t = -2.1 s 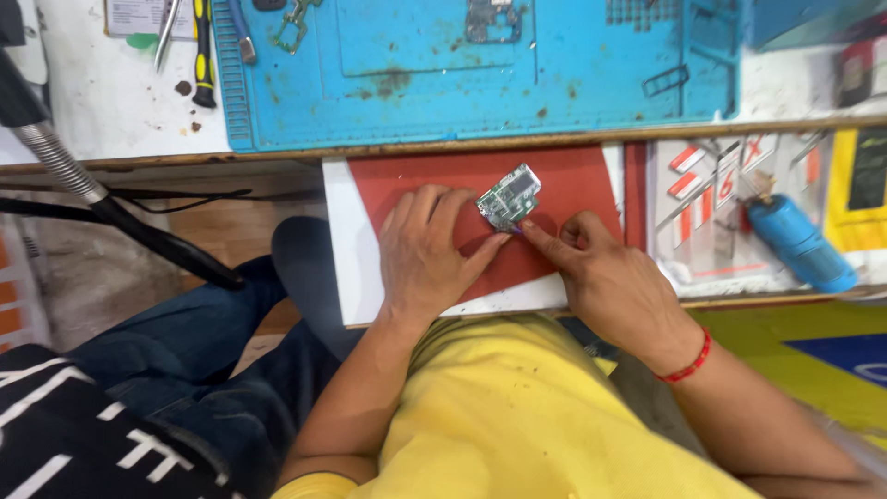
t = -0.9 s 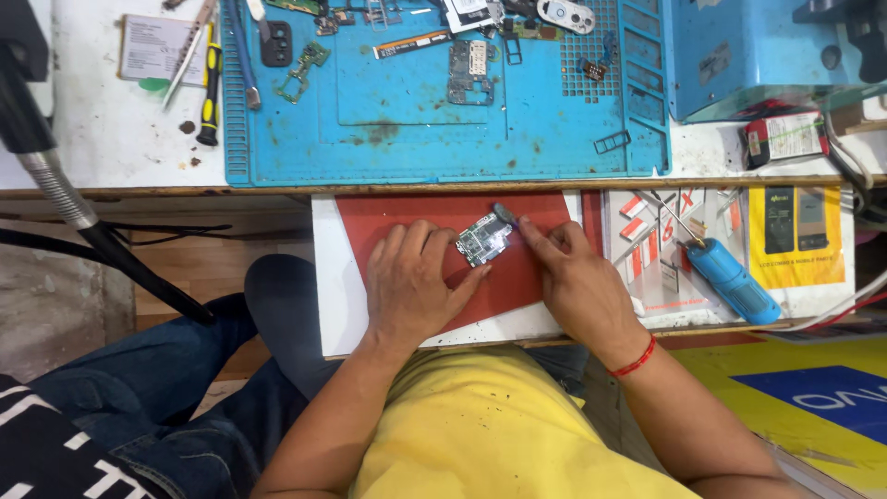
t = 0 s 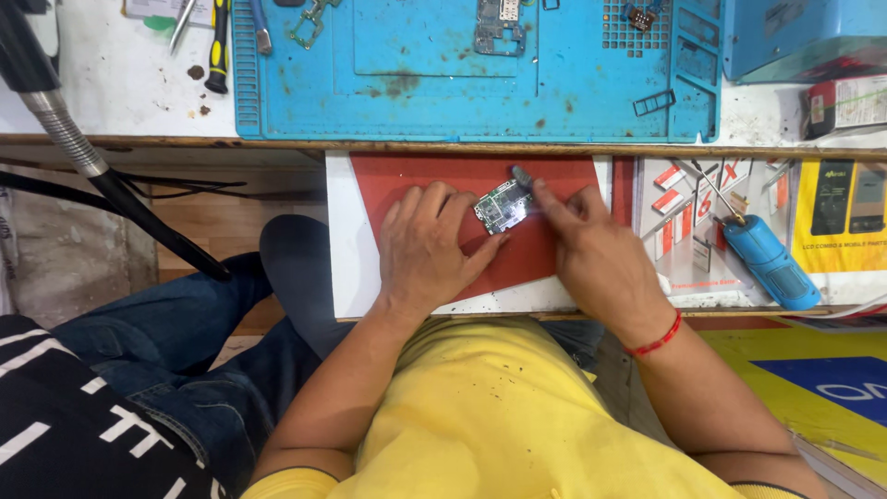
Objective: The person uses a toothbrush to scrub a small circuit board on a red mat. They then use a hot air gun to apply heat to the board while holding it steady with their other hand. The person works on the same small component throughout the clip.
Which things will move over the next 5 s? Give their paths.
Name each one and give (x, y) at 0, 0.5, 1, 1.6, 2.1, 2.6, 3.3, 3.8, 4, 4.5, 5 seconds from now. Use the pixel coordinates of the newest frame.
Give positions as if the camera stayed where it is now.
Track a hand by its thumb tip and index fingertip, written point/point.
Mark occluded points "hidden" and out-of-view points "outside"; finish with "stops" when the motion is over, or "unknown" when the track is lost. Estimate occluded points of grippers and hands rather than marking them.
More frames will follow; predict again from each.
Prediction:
purple toothbrush: (529, 186) (519, 209) (531, 188) (554, 203) (563, 204) (575, 201) (563, 203) (525, 193) (513, 208) (525, 178) (528, 188)
right hand: (568, 242)/(534, 192) (564, 253)/(528, 206) (570, 236)/(523, 198) (573, 219)/(510, 199) (571, 225)/(515, 208) (594, 241)/(520, 206) (594, 239)/(519, 195) (555, 249)/(528, 202) (554, 246)/(525, 200) (558, 229)/(529, 184) (564, 249)/(531, 203)

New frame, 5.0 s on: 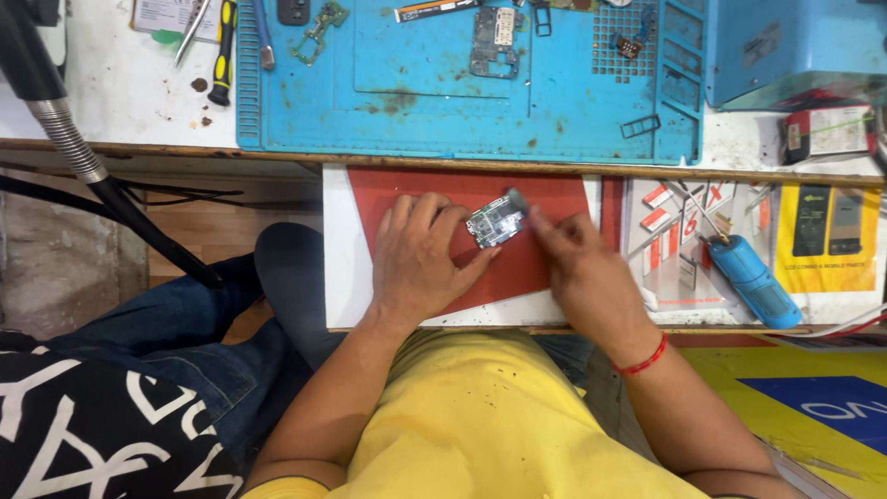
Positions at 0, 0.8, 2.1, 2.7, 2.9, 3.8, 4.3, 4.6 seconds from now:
purple toothbrush: (525, 207) (515, 220) (477, 206) (528, 223) (524, 218) (516, 207) (529, 196) (521, 202)
right hand: (560, 266)/(528, 221) (553, 256)/(525, 213) (534, 260)/(498, 219) (565, 266)/(532, 220) (556, 267)/(523, 224) (553, 255)/(525, 210) stops

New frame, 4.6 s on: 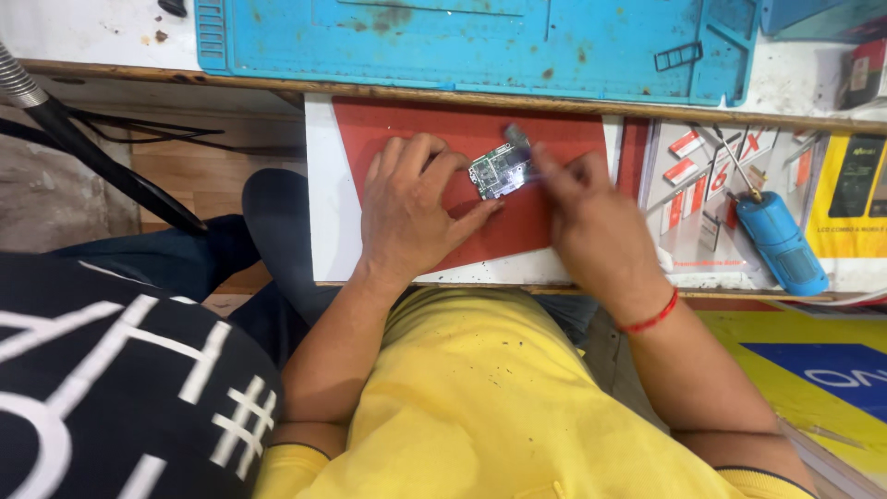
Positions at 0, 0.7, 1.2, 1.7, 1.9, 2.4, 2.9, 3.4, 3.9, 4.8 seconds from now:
purple toothbrush: (527, 147) (624, 207) (713, 241) stops
black hot air gun with hose: hidden outside outside (515, 209) (519, 193) (465, 247) (340, 205) (365, 197) stops
small green circuit board: (502, 169) (494, 164) (494, 164) (494, 164) (494, 164) (494, 164) (479, 182) (487, 172) (485, 161) (483, 166)
left hand: (495, 206)/(466, 167) outside outside (411, 203)/(328, 185) (409, 179)/(334, 157) (497, 266)/(493, 195) (363, 176)/(383, 170) (403, 165)/(413, 157) (395, 152)/(409, 152) (406, 167)/(411, 157)
right hand: (559, 204)/(531, 155) (636, 216)/(642, 194) (562, 214)/(578, 171) (629, 237)/(599, 171) (613, 215)/(602, 175) (543, 215)/(519, 198) (505, 223)/(497, 169) (508, 197)/(514, 134) (503, 190)/(512, 122) (507, 189)/(495, 129)

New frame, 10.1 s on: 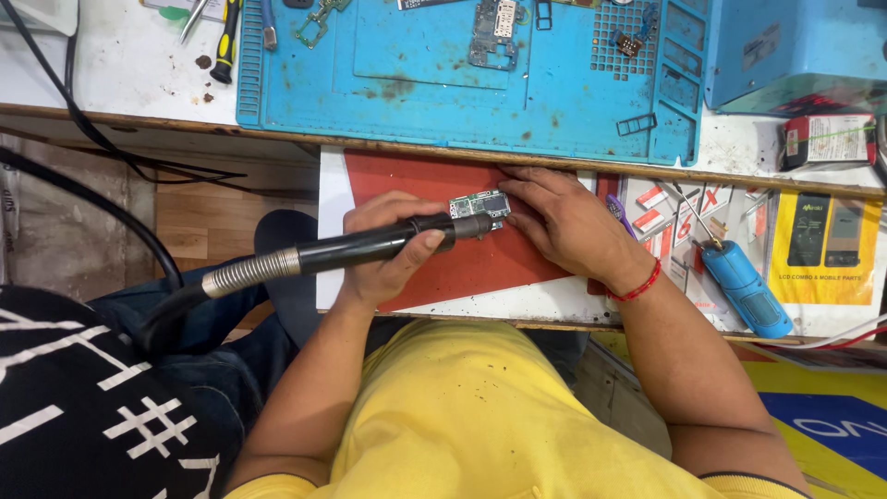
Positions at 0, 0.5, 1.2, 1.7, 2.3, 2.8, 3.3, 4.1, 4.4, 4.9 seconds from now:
black hot air gun with hose: (391, 241) (395, 240) (394, 238) (390, 229) (398, 236) (372, 228) (386, 195) (369, 183) (381, 199) (373, 182)
left hand: (432, 221)/(429, 198) (435, 220)/(427, 195) (437, 219)/(430, 192) (443, 222)/(433, 193) (446, 225)/(438, 197) (426, 217)/(423, 198) (438, 209)/(442, 191) (428, 188)/(429, 173) (433, 199)/(436, 180) (418, 198)/(426, 175)

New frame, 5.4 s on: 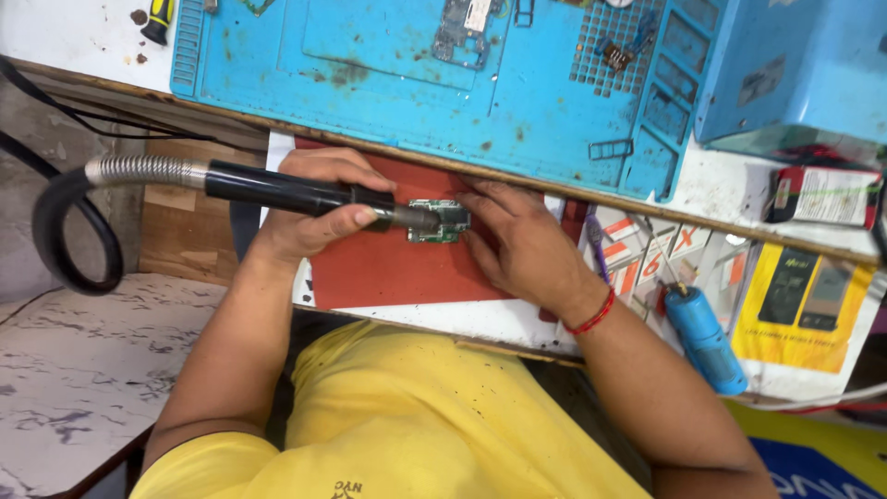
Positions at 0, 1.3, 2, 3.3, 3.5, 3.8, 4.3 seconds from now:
black hot air gun with hose: (319, 198) (328, 255) (313, 243) (340, 259) (344, 253) (328, 251) (322, 236)
left hand: (368, 211)/(381, 184) (365, 242)/(364, 210) (366, 237)/(369, 210) (370, 250)/(377, 221) (372, 243)/(381, 221) (368, 238)/(371, 212) (372, 233)/(376, 213)

